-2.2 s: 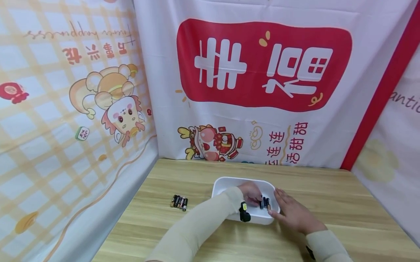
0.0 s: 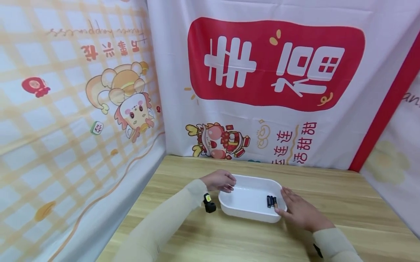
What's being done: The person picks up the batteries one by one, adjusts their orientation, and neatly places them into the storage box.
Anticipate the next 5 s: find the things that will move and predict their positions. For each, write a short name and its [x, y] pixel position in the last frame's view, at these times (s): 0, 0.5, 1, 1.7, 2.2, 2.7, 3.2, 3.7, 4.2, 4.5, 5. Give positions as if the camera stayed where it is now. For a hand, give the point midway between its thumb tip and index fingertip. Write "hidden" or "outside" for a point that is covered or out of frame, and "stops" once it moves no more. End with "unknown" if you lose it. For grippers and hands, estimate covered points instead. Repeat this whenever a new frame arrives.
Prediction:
black and copper battery: [181, 196] [181, 196] [181, 196] [181, 196] [181, 196] [180, 196] [180, 195] [179, 192] [181, 188] [183, 186] [186, 183]
left hand: [233, 182] [213, 182] [199, 186] [180, 190] [179, 192] [179, 194] [178, 193] [178, 190] [178, 185] [180, 184] [183, 180]

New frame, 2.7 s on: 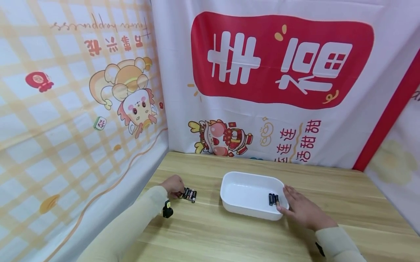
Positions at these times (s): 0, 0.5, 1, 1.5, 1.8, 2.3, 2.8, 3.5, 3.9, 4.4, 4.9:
black and copper battery: [182, 193] [181, 192] [181, 188] [183, 185] [184, 183] [188, 180] [192, 177] [206, 174] [213, 174] [222, 177] [232, 182]
left hand: [180, 191] [180, 189] [179, 186] [179, 182] [182, 181] [185, 177] [190, 174] [203, 170] [210, 171] [219, 173] [230, 178]

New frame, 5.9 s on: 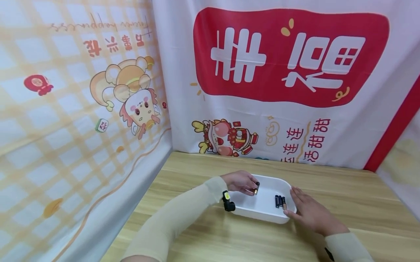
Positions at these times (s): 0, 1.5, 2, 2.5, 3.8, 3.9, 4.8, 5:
black and copper battery: [257, 188] [269, 196] [273, 199] stops
left hand: [254, 185] [265, 195] [270, 198] [270, 197] [261, 195] [259, 194] [229, 182] [225, 181]

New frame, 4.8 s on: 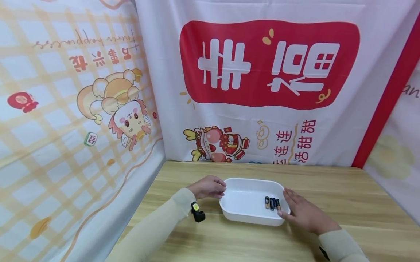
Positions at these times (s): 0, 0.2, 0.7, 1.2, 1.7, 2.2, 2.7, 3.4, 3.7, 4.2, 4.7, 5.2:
black battery with green markings: [185, 203] [185, 203] [185, 203] [185, 203] [185, 203] [185, 203] [184, 204] [182, 203] [181, 201] [186, 193] [196, 186] [204, 184]
black and silver battery: [193, 206] [193, 206] [193, 206] [193, 206] [193, 206] [193, 206] [198, 206] [206, 207] [211, 207] [219, 210] stops
left hand: [223, 187] [218, 187] [205, 193] [193, 194] [184, 197] [182, 200] [182, 202] [180, 200] [179, 199] [182, 191] [193, 184] [202, 182]

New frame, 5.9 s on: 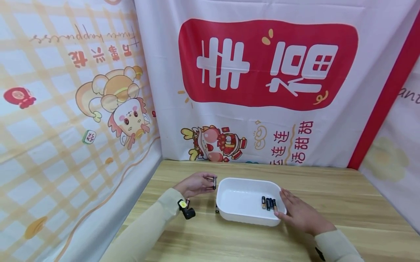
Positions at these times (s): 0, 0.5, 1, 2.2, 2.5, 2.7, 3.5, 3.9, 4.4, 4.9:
black battery with green markings: [215, 183] [223, 182] [229, 184] [247, 191] [249, 193] [249, 194] [256, 199] [259, 202] stops
left hand: [213, 180] [221, 179] [227, 181] [246, 190] [247, 192] [248, 193] [254, 199] [255, 201] [255, 201] [250, 194]

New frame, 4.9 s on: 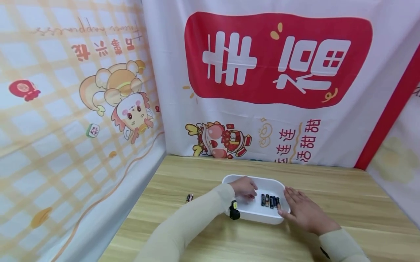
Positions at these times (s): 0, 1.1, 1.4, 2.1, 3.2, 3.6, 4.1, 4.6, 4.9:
black battery with red and copper markings: [188, 198] [188, 198] [188, 198] [188, 198] [188, 198] [183, 199] [184, 196] [192, 189] [199, 186]
left hand: [253, 193] [224, 184] [215, 185] [192, 190] [184, 198] [181, 198] [183, 194] [190, 187] [198, 184]

